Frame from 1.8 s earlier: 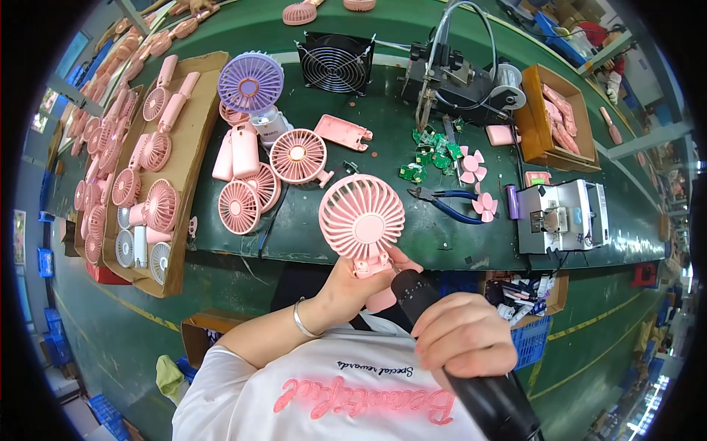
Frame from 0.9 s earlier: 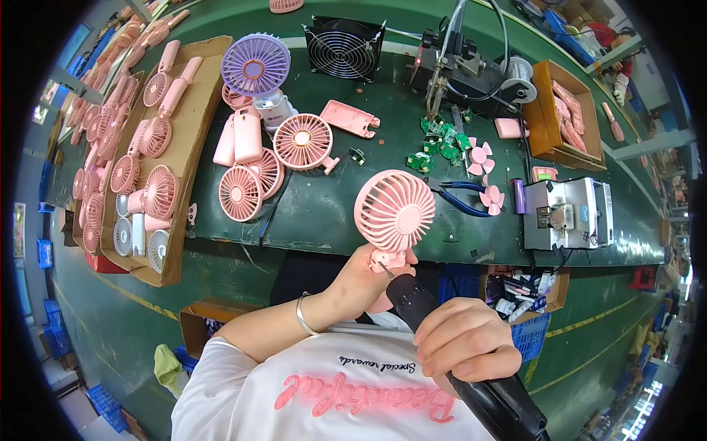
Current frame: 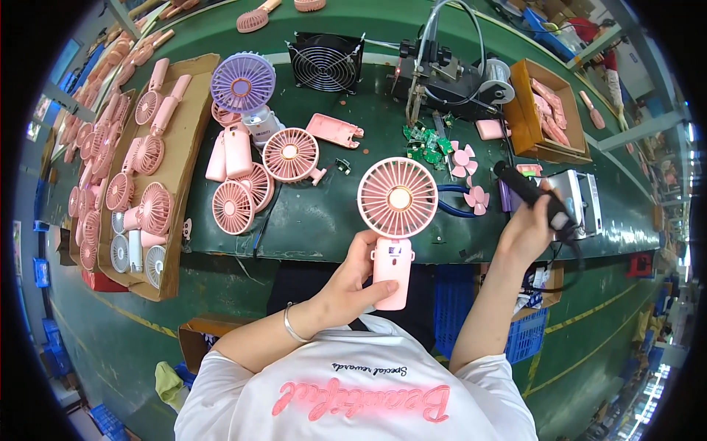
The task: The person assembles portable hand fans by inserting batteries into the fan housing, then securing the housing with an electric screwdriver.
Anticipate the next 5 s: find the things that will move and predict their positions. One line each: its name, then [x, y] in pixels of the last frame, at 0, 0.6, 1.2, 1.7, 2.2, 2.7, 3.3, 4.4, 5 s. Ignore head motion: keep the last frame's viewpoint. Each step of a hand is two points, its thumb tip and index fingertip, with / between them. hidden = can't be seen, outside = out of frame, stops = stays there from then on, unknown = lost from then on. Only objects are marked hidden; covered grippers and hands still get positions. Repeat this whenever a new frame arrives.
pink handheld fan: [394, 229] [399, 233] [361, 228] [329, 210] [318, 218] [330, 264] [322, 302] [400, 241] [399, 234]
black electric screwdriver: [535, 198] [497, 194] [497, 194] [497, 194] [497, 194] [497, 194] [497, 194] [509, 198] [529, 243]
round pink front grille: [398, 197] [411, 211] [382, 248] [356, 234] [432, 199] [432, 185] stops
pink fan blade: hidden hidden hidden hidden [345, 243] [366, 264] [407, 267] [440, 146] [440, 146]
left hand: [395, 286]/[389, 232] [387, 272]/[385, 236] [355, 248]/[373, 202] [312, 220]/[359, 204] [288, 224]/[351, 208] [355, 285]/[370, 227] [357, 323]/[356, 257] [408, 273]/[416, 239] [407, 268]/[411, 233]
right hand: [553, 202]/[557, 189] [482, 217]/[478, 202] [370, 263]/[394, 206] [343, 242]/[365, 201] [413, 198]/[439, 172] [365, 281]/[388, 242] [414, 270]/[406, 250] [548, 241]/[536, 219] [574, 246]/[507, 225]

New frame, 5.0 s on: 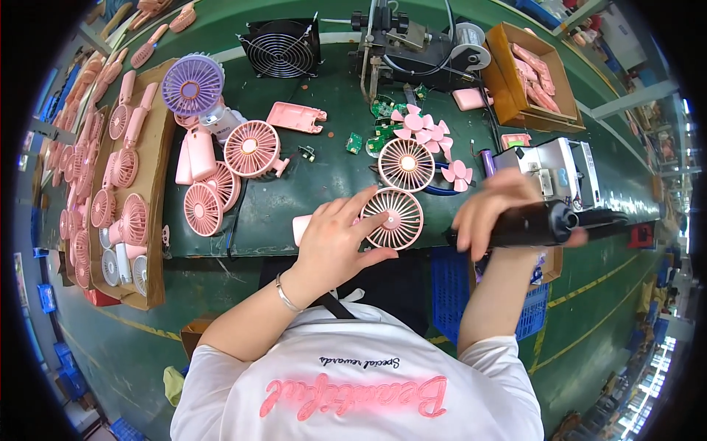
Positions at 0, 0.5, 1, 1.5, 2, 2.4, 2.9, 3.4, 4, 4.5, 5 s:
black electric screwdriver: [517, 225] [497, 254] [483, 249] [481, 249] [499, 252] [516, 198] [477, 182] [474, 178] [476, 180] [465, 172] [468, 173]
left hand: [388, 255]/[388, 218] [388, 255]/[390, 216] [392, 258]/[390, 219] [392, 256]/[387, 220] [393, 254]/[392, 223] [381, 234]/[379, 226] [355, 228]/[363, 231] [338, 215]/[350, 229] [351, 218]/[359, 225] [353, 219]/[362, 223] [348, 213]/[358, 219]
right hand: [570, 228]/[489, 205] [546, 293]/[488, 204] [526, 292]/[472, 201] [519, 292]/[460, 222] [558, 297]/[489, 208] [584, 228]/[503, 146] [537, 202]/[448, 155] [538, 191]/[440, 150] [539, 195]/[440, 149] [526, 185]/[427, 151] [531, 194]/[429, 150]

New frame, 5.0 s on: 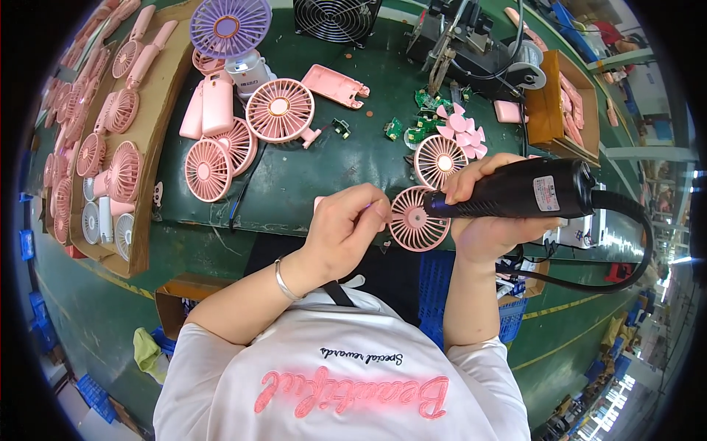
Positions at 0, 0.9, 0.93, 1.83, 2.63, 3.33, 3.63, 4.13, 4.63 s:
pink handheld fan: [401, 218] [414, 217] [414, 217] [406, 212] [397, 218] [413, 217] stops
black electric screwdriver: [510, 193] [557, 247] [554, 245] [514, 282] [498, 284] [523, 289] [574, 287] [615, 225] [550, 284]
left hand: [376, 204]/[384, 212] [417, 221]/[411, 205] [418, 224]/[415, 206] [406, 222]/[393, 234] [410, 245]/[392, 248] [415, 209]/[412, 202] [410, 216]/[418, 211] [417, 222]/[415, 215] [417, 219]/[418, 212]
right hand: [572, 233]/[481, 161] [596, 290]/[561, 212] [593, 292]/[556, 210] [500, 275]/[510, 258] [498, 285]/[500, 270] [547, 340]/[536, 270] [603, 334]/[599, 251] [654, 256]/[623, 200] [589, 342]/[563, 246]

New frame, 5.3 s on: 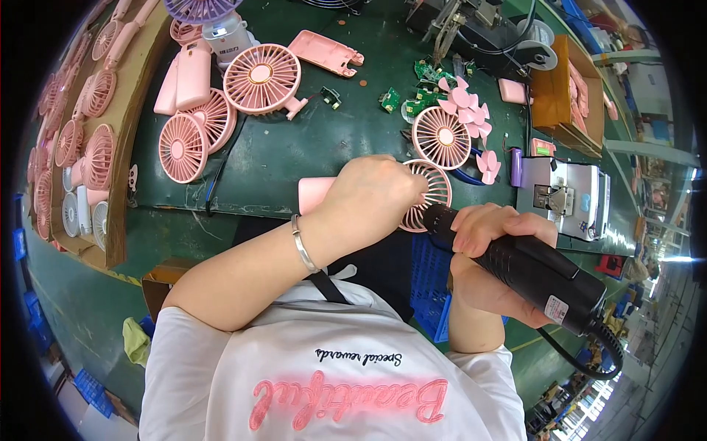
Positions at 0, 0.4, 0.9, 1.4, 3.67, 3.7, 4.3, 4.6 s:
pink handheld fan: [418, 196] [415, 196] [408, 196] [401, 196] [407, 204] [406, 204] [401, 195] [402, 199]
black electric screwdriver: [515, 265] [512, 258] [552, 257] [625, 207] [531, 167] [528, 166] [594, 196] [539, 186]
left hand: [411, 199]/[405, 198] [414, 202]/[411, 194] [411, 189]/[420, 160] [404, 191]/[414, 160] [403, 192]/[416, 164] [403, 191]/[415, 163] [406, 189]/[414, 160] [407, 216]/[413, 164]
right hand: [548, 347]/[518, 222] [547, 337]/[499, 227] [588, 315]/[557, 211] [659, 245]/[627, 187] [592, 232]/[492, 139] [591, 232]/[489, 139] [595, 190]/[600, 173] [531, 182]/[526, 172]

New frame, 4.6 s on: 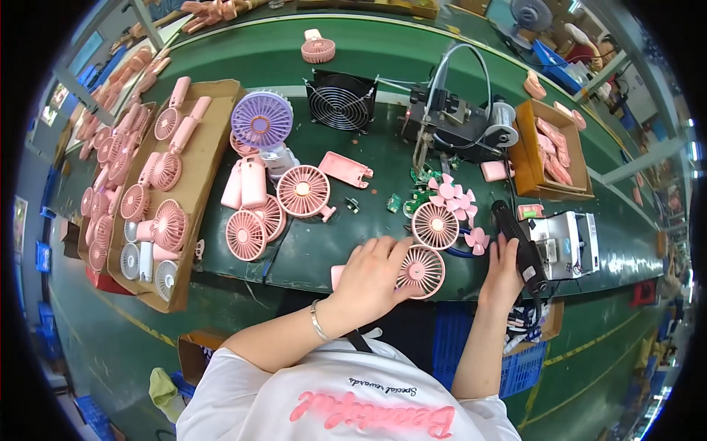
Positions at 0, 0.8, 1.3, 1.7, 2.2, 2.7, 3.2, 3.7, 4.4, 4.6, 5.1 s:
pink handheld fan: [407, 272] [366, 265] [365, 286] [375, 281] [386, 283] [356, 266] [390, 286] [394, 284] [398, 294] [135, 199] [245, 75]
black electric screwdriver: [518, 243] [494, 231] stops
round pink front grille: [435, 225] [435, 225] [435, 225] [435, 225] [435, 225] [435, 226] [417, 268] [413, 277] [422, 294] [80, 201] [231, 75]
pink fan blade: [445, 191] [448, 179] [376, 255] [381, 282] [394, 261] [362, 239] hidden hidden hidden hidden hidden
left hand: [412, 285]/[412, 245] [377, 286]/[372, 243] [371, 280]/[374, 247] [379, 280]/[372, 262] [381, 313]/[385, 266] [363, 297]/[355, 248] [389, 323]/[387, 251] [406, 307]/[391, 264] [360, 327]/[360, 286] [179, 226]/[177, 212] [191, 106]/[181, 97]
right hand: [516, 241]/[513, 234] [450, 190]/[459, 177] [377, 279]/[374, 256] [379, 285]/[387, 257] [399, 264]/[408, 242] [427, 248]/[438, 226] [404, 302]/[424, 269] [402, 310]/[417, 283] [476, 256]/[434, 256] [420, 258]/[418, 264] [404, 264]/[407, 268]

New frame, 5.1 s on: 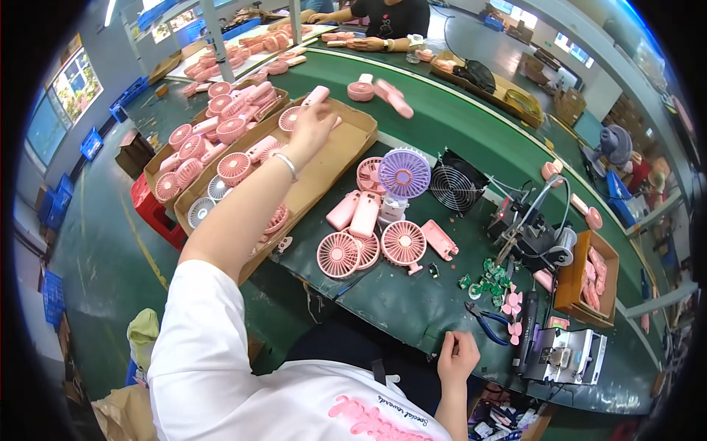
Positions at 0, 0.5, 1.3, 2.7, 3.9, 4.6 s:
black electric screwdriver: [527, 329] [527, 329] [527, 329] [552, 338] [509, 340] [507, 352]
pink handheld fan: [295, 142] [289, 131] [446, 305] [434, 315] [432, 323] [436, 320]
left hand: [338, 121]/[329, 108] [294, 143]/[283, 126] [442, 334]/[450, 303] [421, 346]/[434, 324] [411, 347]/[443, 341] [419, 345]/[433, 314]
right hand: [450, 334]/[452, 338] [448, 335]/[449, 339] [438, 355]/[441, 332] [567, 385]/[574, 368] [542, 362]/[495, 330] [515, 363]/[489, 343]

